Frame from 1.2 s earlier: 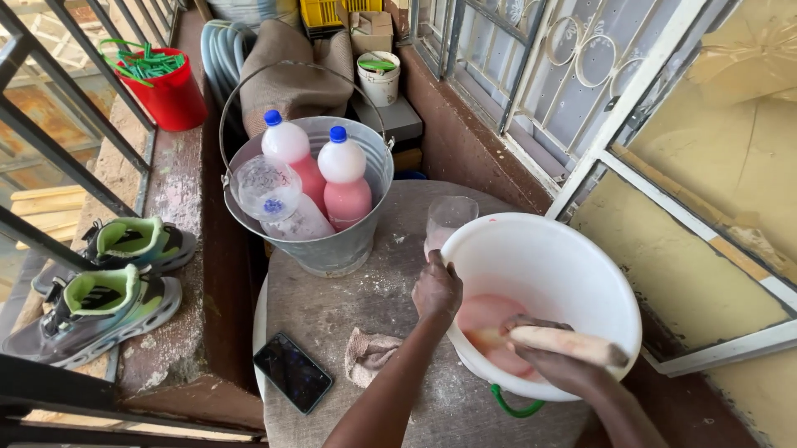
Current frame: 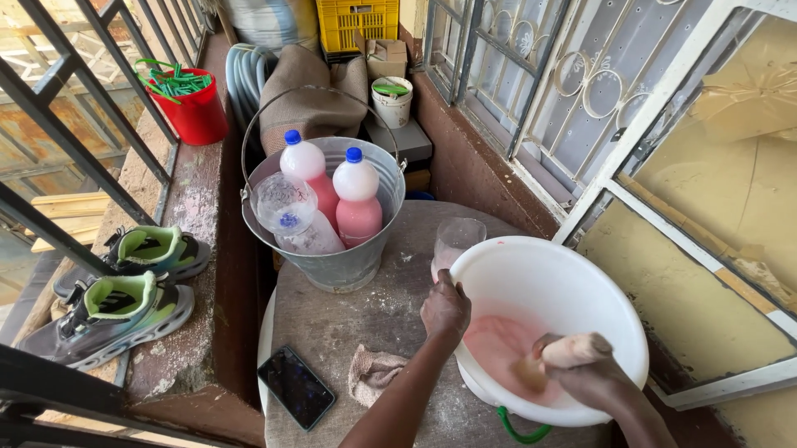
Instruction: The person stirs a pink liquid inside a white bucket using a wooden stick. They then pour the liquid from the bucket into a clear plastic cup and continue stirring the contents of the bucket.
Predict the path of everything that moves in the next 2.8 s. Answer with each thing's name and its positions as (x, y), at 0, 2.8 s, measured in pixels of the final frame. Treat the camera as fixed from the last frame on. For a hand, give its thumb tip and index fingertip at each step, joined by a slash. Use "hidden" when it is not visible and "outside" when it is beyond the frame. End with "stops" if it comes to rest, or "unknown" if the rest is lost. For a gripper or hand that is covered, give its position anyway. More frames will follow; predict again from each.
wooden stirring stick: (560, 356) (540, 351)
right hand: (548, 362)/(534, 363) (553, 356)/(545, 345)

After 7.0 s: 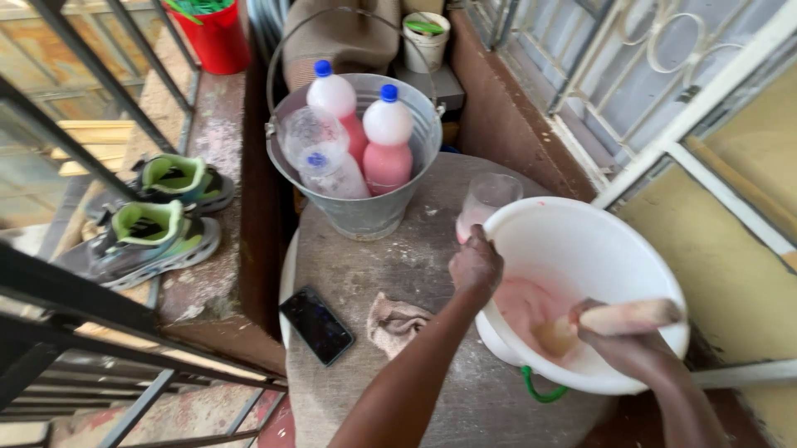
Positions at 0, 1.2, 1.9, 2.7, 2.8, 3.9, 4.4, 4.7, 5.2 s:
wooden stirring stick: (603, 322) (588, 318) (632, 319) (610, 301) (616, 314) (579, 335) (586, 322) (593, 337) (576, 335)
right hand: (576, 313)/(570, 321) (569, 318)/(560, 305) (579, 320)/(571, 315) (585, 303)/(574, 292) (606, 324)/(592, 310) (576, 323)/(564, 316) (563, 318)/(558, 302) (573, 335)/(560, 326) (549, 329)/(540, 319)

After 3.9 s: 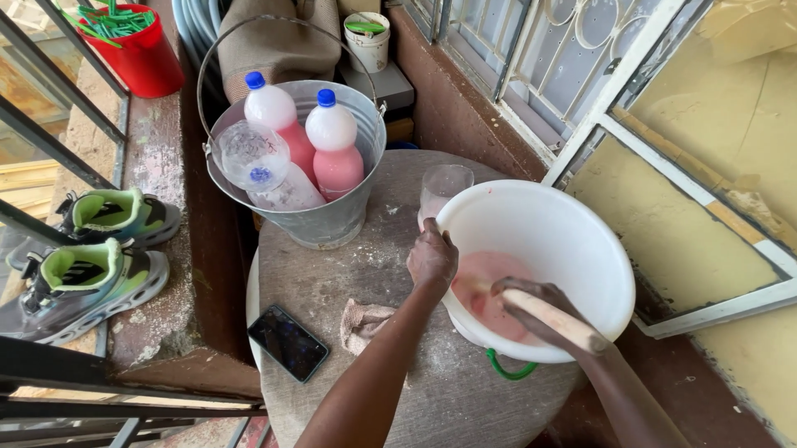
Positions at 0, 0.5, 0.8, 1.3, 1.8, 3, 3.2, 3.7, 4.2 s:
white plastic bucket: (533, 273) (532, 273) (533, 273) (532, 276) (530, 277) (531, 277) (530, 276) (520, 301) (533, 296)
wooden stirring stick: (536, 310) (537, 297) (545, 311) (529, 312) (520, 303) (564, 311) (554, 312) (533, 324) (543, 334)
left hand: (443, 235)/(436, 231) (444, 234)/(435, 233) (444, 234)/(434, 231) (443, 235)/(433, 233) (444, 236)/(434, 235) (445, 236)/(435, 234) (444, 236)/(435, 237) (424, 267)/(415, 272) (440, 262)/(436, 263)
right hand: (531, 300)/(520, 294) (516, 296)/(510, 282) (527, 312)/(514, 305) (504, 310)/(494, 301) (504, 309)/(501, 303) (555, 305)/(564, 303) (515, 314)/(513, 301) (509, 332)/(508, 316) (510, 335)/(505, 323)

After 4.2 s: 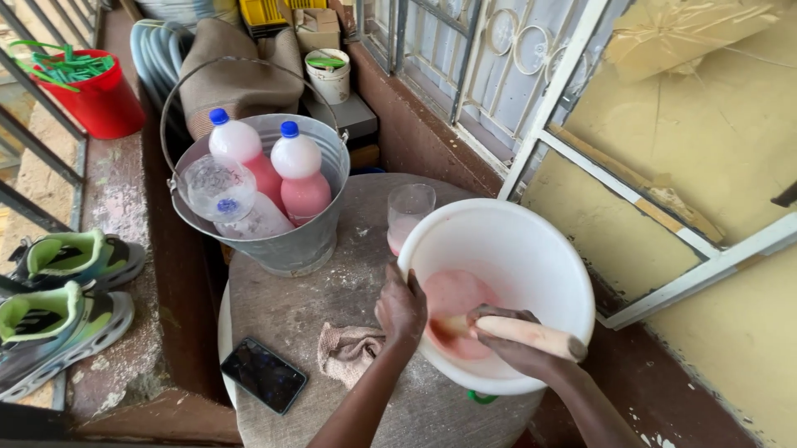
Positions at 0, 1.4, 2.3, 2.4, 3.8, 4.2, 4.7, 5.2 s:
white plastic bucket: (494, 296) (486, 319) (490, 313) (495, 319) (496, 295) (497, 307) (502, 302) (502, 313)
wooden stirring stick: (506, 330) (524, 332) (506, 375) (541, 378) (536, 336) (535, 323) (551, 337) (553, 367)
left hand: (407, 273)/(404, 275) (397, 301)/(393, 307) (403, 285)/(399, 289) (406, 289)/(400, 287) (426, 252)/(421, 243) (426, 263)/(421, 253) (429, 258)/(420, 245) (427, 271)/(419, 250)
right hand: (476, 335)/(471, 324) (500, 317)/(498, 307) (487, 371)/(472, 358) (506, 369)/(491, 356) (505, 326)/(505, 317) (514, 310)/(514, 303) (516, 317)/(515, 311) (523, 348)/(520, 339)

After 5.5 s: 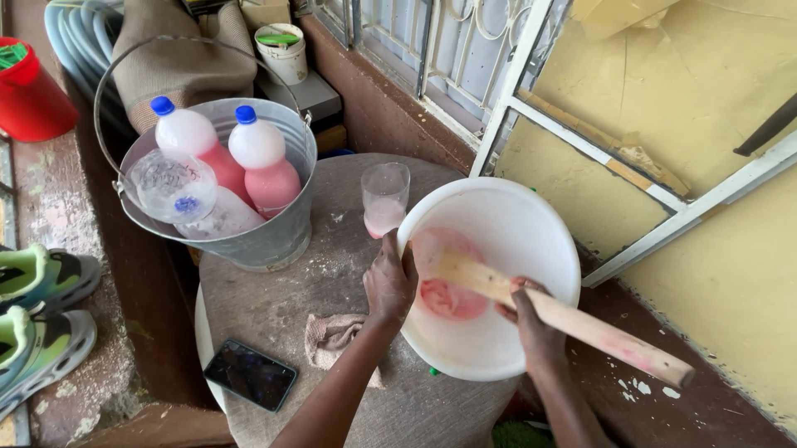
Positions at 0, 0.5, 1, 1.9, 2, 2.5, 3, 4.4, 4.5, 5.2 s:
white plastic bucket: (487, 279) (496, 287) (495, 291) (498, 288) (495, 285) (499, 294) (495, 289) (488, 279) stops
wooden stirring stick: (548, 311) (547, 338) (548, 314) (546, 354) (545, 343) (548, 350) (548, 307) (523, 302) (525, 317) (531, 308)
left hand: (408, 247)/(398, 238) (417, 254)/(408, 236) (417, 257)/(407, 242) (419, 258)/(410, 244) (417, 256)/(407, 242) (418, 263)/(407, 244) (414, 257)/(406, 242) (408, 248)/(398, 236) stops
right hand: (512, 291)/(509, 284) (516, 320)/(514, 316) (528, 302)/(528, 292) (514, 330)/(510, 323) (515, 321)/(511, 315) (525, 331)/(521, 321) (525, 292)/(525, 283) (504, 288)/(502, 279) (508, 305)/(506, 294) (513, 298)/(509, 289)

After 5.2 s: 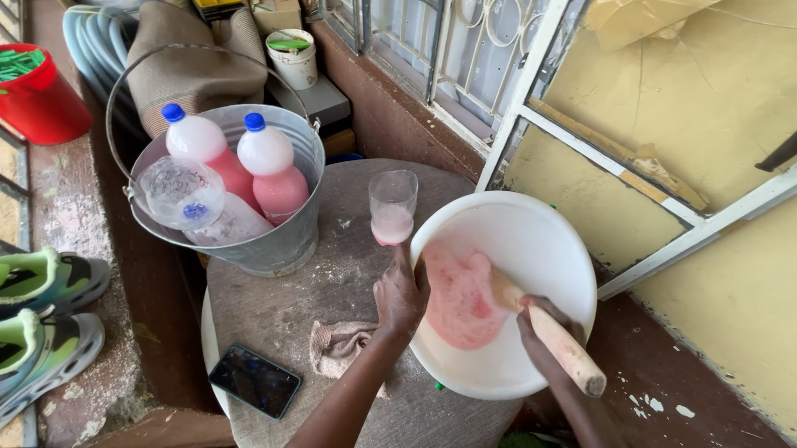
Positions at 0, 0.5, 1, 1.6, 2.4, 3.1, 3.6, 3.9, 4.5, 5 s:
white plastic bucket: (502, 295) (489, 283) (483, 277) (499, 290) (501, 293) (505, 293) (500, 285) (516, 300) (508, 286) (508, 278)
wooden stirring stick: (542, 324) (550, 279) (540, 328) (554, 321) (561, 313) (560, 323) (547, 321) (545, 326) (524, 340) (551, 308)
left hand: (419, 261)/(405, 235) (408, 253)/(402, 243) (401, 249)/(391, 241) (418, 255)/(406, 237) (418, 263)/(406, 240) (424, 267)/(413, 251) (422, 264)/(413, 254) (445, 271)/(436, 251) (426, 256)/(417, 245) (422, 240)/(411, 239)
right hand: (523, 312)/(519, 303) (519, 271)/(522, 261) (511, 328)/(500, 311) (517, 306)/(515, 295) (534, 300)/(535, 288) (541, 311)/(540, 297) (515, 300)/(513, 290) (508, 302)/(505, 290) (481, 321)/(476, 306) (528, 302)/(523, 298)

